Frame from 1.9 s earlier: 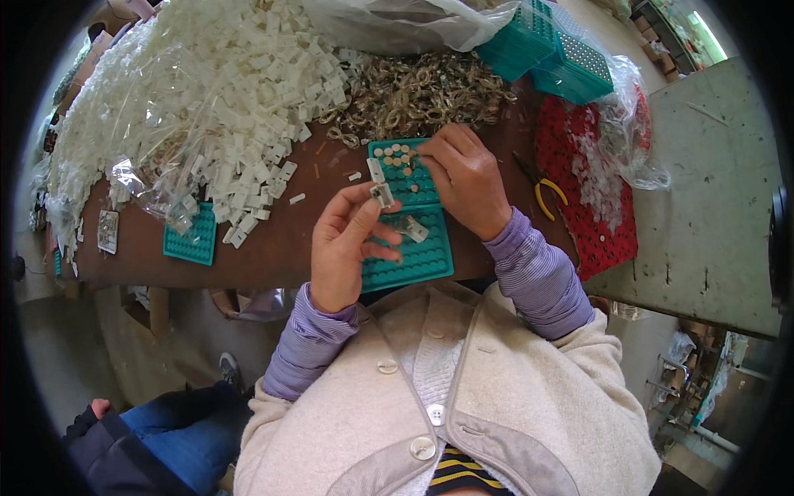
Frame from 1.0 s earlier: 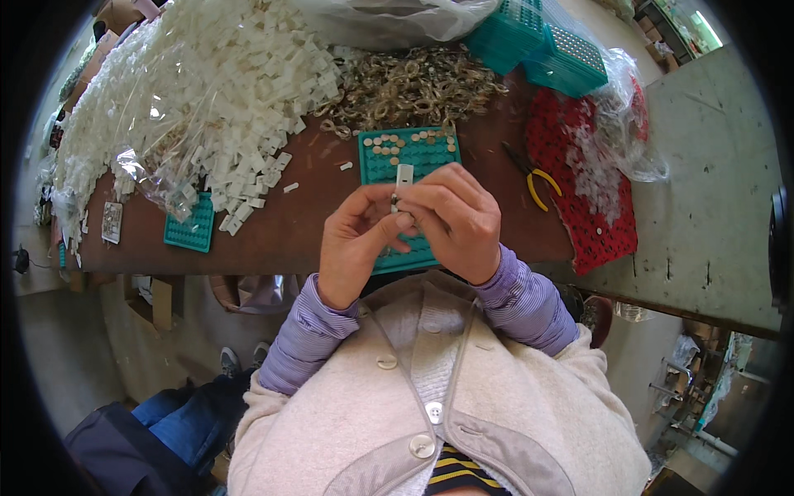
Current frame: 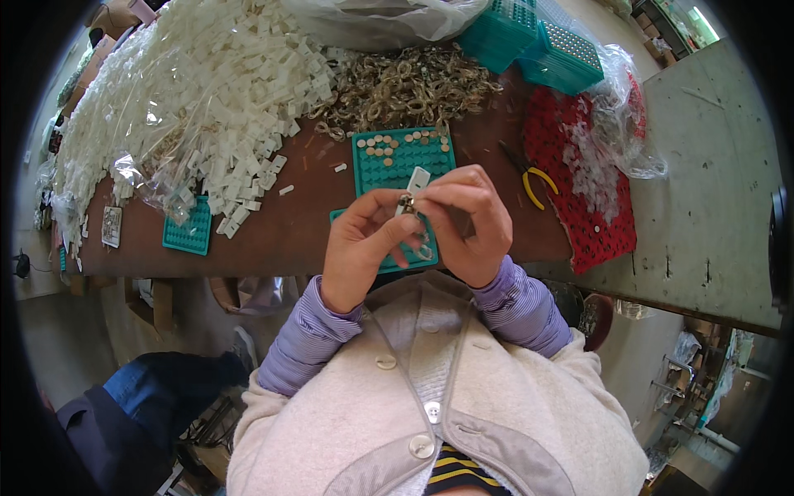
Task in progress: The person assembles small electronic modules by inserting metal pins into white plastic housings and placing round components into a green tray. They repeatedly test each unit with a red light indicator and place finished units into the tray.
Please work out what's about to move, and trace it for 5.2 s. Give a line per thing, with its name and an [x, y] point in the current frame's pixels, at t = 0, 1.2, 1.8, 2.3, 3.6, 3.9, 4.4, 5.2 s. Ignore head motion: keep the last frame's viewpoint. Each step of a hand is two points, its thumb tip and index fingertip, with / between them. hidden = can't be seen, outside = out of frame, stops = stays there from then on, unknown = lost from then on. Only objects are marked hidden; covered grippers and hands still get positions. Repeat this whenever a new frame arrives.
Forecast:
white plastic battery housing with LED wire: [413, 190] [415, 197] [399, 190] [404, 195] [429, 211] [409, 210] [430, 215] [262, 179]
left hand: [407, 219]/[412, 197] [400, 204]/[404, 191] [395, 196]/[397, 182] [399, 202]/[401, 177] [416, 211]/[428, 199] [394, 208]/[409, 204] [413, 209]/[426, 210] [245, 181]/[276, 166]
right hand: [418, 202]/[428, 191] [426, 207]/[439, 198] [561, 192]/[570, 183] [578, 214]/[583, 211] [450, 207]/[459, 205] [428, 209]/[432, 207] [445, 215]/[449, 213] [361, 141]/[374, 131]

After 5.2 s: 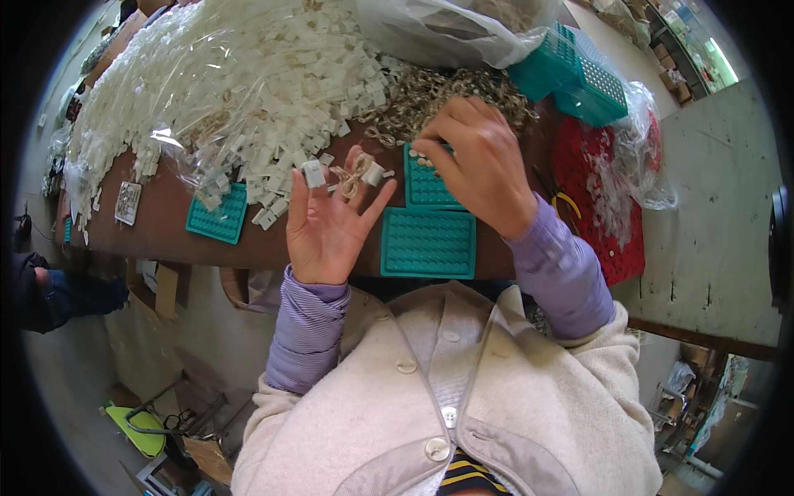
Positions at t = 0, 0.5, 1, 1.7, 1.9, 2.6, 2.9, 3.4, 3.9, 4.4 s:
white plastic battery housing with LED wire: [314, 174] [311, 208] [372, 211] [393, 217] [389, 226] [399, 240] [396, 233] [392, 226] [388, 220] [367, 229]
white plastic battery housing with LED wire: [372, 174] [371, 201] [387, 217] hidden hidden hidden hidden hidden hidden hidden
coiled LED wire with circuit board: hidden hidden [349, 187] [442, 207] [476, 215] [475, 255] [448, 223] [427, 243] [441, 242] [435, 241]
white hinged plastic housing: hidden hidden hidden hidden hidden hidden hidden [323, 160] [410, 202] [402, 204]
left hand: [295, 172]/[331, 162] [299, 180]/[313, 171] [348, 176]/[383, 163] [433, 209]/[429, 186] [436, 218]/[435, 206] [442, 236]/[438, 227] [440, 232]/[434, 220] [318, 180]/[307, 166] [418, 218]/[421, 196] [412, 224]/[408, 211]
right hand: [418, 151]/[430, 142] [388, 141]/[388, 144] [404, 192]/[408, 179] [454, 215]/[449, 188] [460, 229]/[479, 178] [474, 227]/[468, 221] [455, 233]/[465, 228] [433, 236]/[431, 233] [450, 236]/[453, 232] [441, 234]/[446, 234]

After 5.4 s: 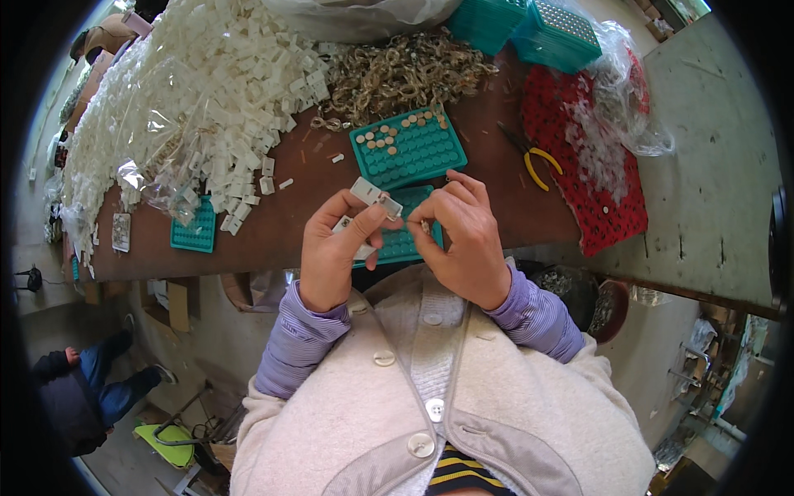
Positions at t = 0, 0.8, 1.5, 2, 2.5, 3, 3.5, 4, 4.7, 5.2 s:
white plastic battery housing with LED wire: [342, 226] [319, 205] [328, 205] [342, 209] [329, 200] [355, 208] [360, 218] [385, 216] [404, 200] [455, 220]
white plastic battery housing with LED wire: [363, 250] [345, 225] [355, 222] [365, 230] [352, 221] [363, 234] [375, 246] [404, 247] [420, 231] [469, 255]
coiled LED wire with circuit board: [422, 226] [381, 194] [385, 199] [394, 212] [371, 210] [404, 222] [398, 244] [428, 231] [469, 214] [516, 244]
white hinged plastic housing: [376, 198] [347, 161] [358, 156] [378, 166] [360, 160] [392, 170] [404, 188] [425, 195] [444, 188] [499, 207]
left hand: [379, 209]/[379, 207] [340, 177]/[351, 168] [350, 176]/[355, 161] [380, 196]/[376, 169] [352, 179]/[363, 173] [395, 198]/[395, 186] [390, 206]/[403, 195] [418, 198]/[422, 194] [433, 187]/[445, 176] [490, 216]/[502, 197]
right hand: [417, 222]/[419, 216] [401, 149]/[399, 138] [398, 148]/[395, 140] [388, 183]/[385, 172] [404, 131]/[402, 125] [403, 182]/[403, 176] [423, 179]/[419, 160] [439, 213]/[456, 210] [587, 181]/[590, 183] [556, 190]/[554, 191]

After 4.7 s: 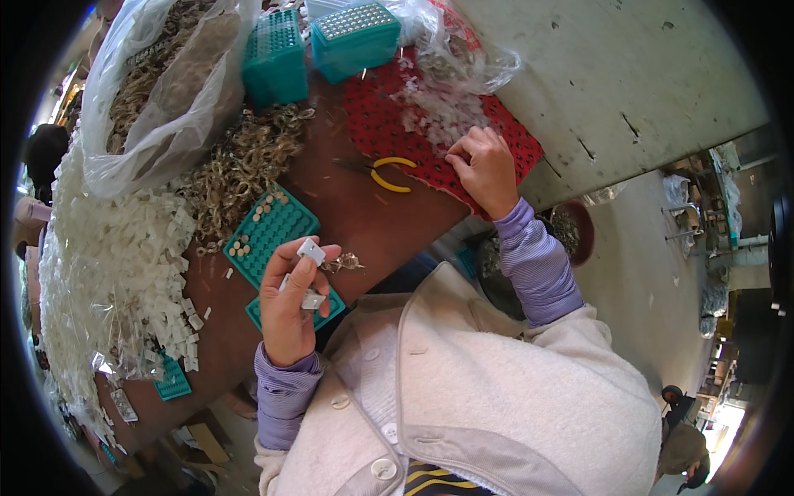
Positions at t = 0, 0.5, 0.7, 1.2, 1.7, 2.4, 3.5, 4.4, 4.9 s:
white plastic battery housing with LED wire: [285, 284] [327, 280] [306, 294] [289, 300] hidden hidden hidden hidden hidden
white plastic battery housing with LED wire: [313, 300] [356, 300] [333, 309] [316, 316] hidden hidden hidden hidden hidden
coiled LED wire with circuit board: [345, 262] [393, 266] [360, 279] [342, 303] [271, 313] hidden hidden hidden hidden
white hinged plastic housing: [311, 253] [357, 246] [333, 262] [314, 275] [257, 286] hidden hidden hidden hidden
coiled LED wire with circuit board: hidden hidden hidden hidden hidden [329, 276] [292, 291] [265, 293] [273, 279]
white hinged plastic housing: hidden hidden hidden hidden hidden hidden hidden [216, 291] [242, 278]
left hand: [299, 260]/[308, 241] [351, 261]/[359, 233] [330, 273]/[335, 247] [304, 278]/[317, 268] [232, 275]/[256, 266] [318, 248]/[306, 244] [273, 298]/[254, 282] [227, 300]/[213, 308] [256, 298]/[248, 290]
right hand: [453, 150]/[458, 150] [404, 194]/[404, 195] [341, 246]/[346, 243] [323, 267]/[324, 265] [290, 145]/[284, 134] [319, 252]/[317, 216] [301, 283]/[301, 283] [277, 286]/[273, 292] [282, 276]/[280, 282]

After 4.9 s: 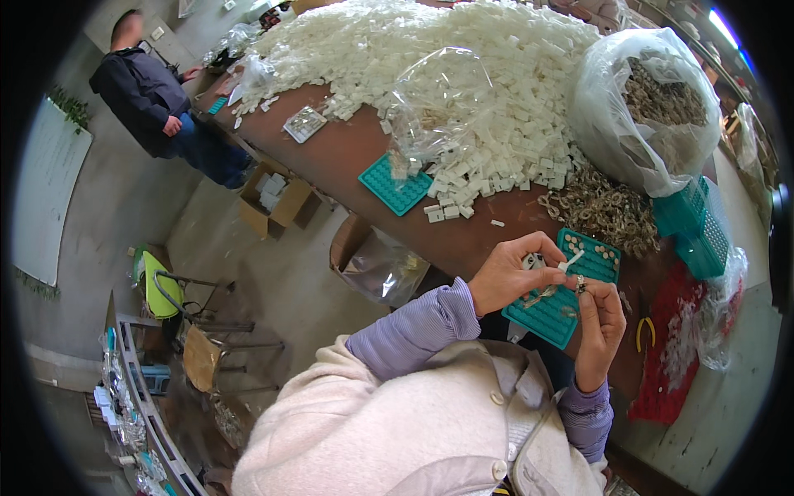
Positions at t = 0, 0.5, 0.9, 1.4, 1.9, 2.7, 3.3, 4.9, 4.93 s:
coiled LED wire with circuit board: [578, 288] [544, 296] [553, 308] [545, 316] [554, 297] [566, 298] [588, 309] [559, 313] [559, 313]
white hinged plastic housing: [571, 262] [550, 276] [560, 289] [557, 280] [569, 274] [567, 269] [604, 277] [559, 289] [560, 289]
left hand: [561, 279]/[559, 268] [543, 300]/[543, 277] [551, 307]/[550, 291] [555, 289]/[557, 283] [538, 303]/[558, 273] [545, 306]/[549, 306] [538, 311]/[546, 316] [550, 307]/[553, 291] [550, 307]/[553, 290]
right hand: [582, 295]/[579, 295] [553, 305]/[554, 302] [564, 315]/[569, 314] [573, 309]/[580, 311] [567, 296]/[575, 293] [574, 299]/[581, 294] [587, 292]/[609, 275] [564, 316]/[564, 319] [565, 317]/[566, 319]

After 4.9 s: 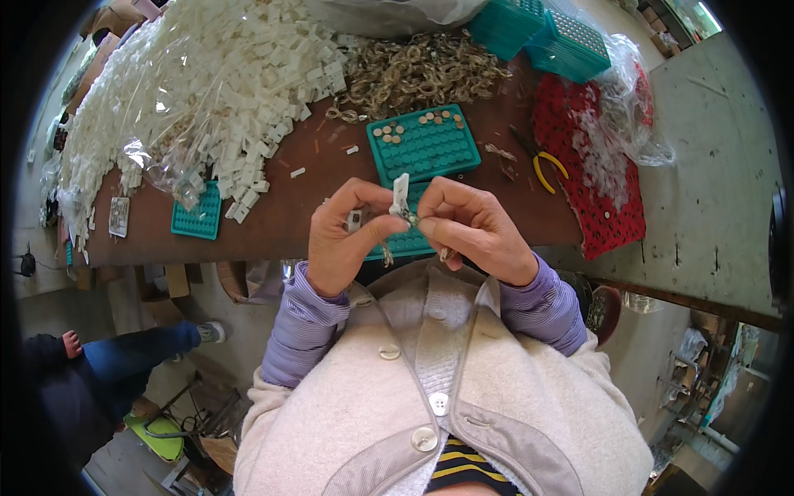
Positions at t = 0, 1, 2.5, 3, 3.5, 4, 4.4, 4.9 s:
coiled LED wire with circuit board: [416, 223] [426, 211] [405, 194] [399, 198] [393, 203] [432, 217] [428, 241] hidden
white hinged plastic housing: [399, 196] [400, 190] [390, 151] [422, 170] [365, 158] [419, 176] [424, 184] [444, 189]
left hand: [402, 222]/[393, 202] [405, 202]/[407, 198] [384, 175]/[387, 154] [419, 199]/[413, 174] [362, 174]/[369, 161] [421, 202]/[416, 182] [414, 204]/[421, 191] [438, 197]/[439, 191]
right hand: [422, 224]/[426, 226] [435, 213]/[440, 206] [417, 166]/[421, 161] [434, 186]/[428, 166] [401, 144]/[397, 138] [430, 190]/[434, 181] [437, 178]/[435, 162] [458, 212]/[475, 205]

